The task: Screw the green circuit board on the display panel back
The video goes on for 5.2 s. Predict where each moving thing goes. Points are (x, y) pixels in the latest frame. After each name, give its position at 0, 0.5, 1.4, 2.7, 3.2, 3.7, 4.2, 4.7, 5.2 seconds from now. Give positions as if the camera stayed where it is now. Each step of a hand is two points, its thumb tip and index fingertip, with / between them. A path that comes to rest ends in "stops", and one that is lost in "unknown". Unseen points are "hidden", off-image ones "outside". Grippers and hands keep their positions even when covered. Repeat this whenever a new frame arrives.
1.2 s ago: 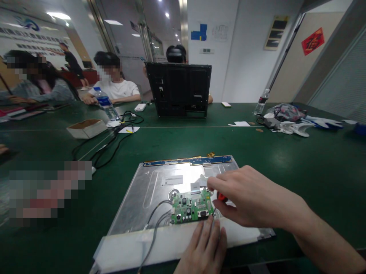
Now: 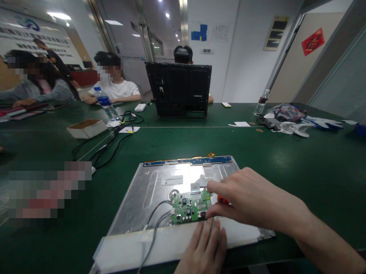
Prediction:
left hand: (222, 255)/(225, 231) (227, 260)/(224, 231) (228, 263)/(225, 232) (223, 256)/(224, 232) (226, 259)/(224, 231) (223, 255)/(224, 231) (227, 261)/(224, 231) (228, 264)/(225, 232) (229, 266)/(225, 232)
right hand: (211, 211)/(217, 200) (212, 203)/(217, 191) (222, 203)/(217, 198) (217, 200)/(217, 199) (212, 204)/(221, 201) (210, 207)/(214, 193) (210, 203)/(217, 195) (220, 202)/(217, 196) (219, 202)/(215, 197)

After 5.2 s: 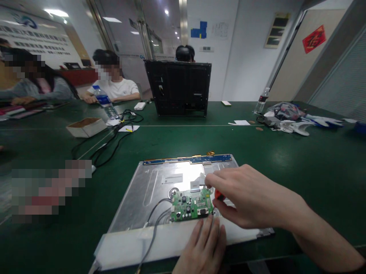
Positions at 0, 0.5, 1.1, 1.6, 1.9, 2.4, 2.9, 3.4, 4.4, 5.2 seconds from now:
left hand: (228, 263)/(224, 229) (222, 257)/(227, 242) (210, 216)/(216, 210) unknown
right hand: (219, 200)/(215, 195) (214, 196)/(212, 189) (211, 208)/(208, 197) (221, 199)/(217, 192) (224, 197)/(219, 192) (222, 202)/(217, 196) (221, 204)/(219, 195) (222, 202)/(219, 197) (220, 202)/(221, 194) (223, 195)/(222, 194)

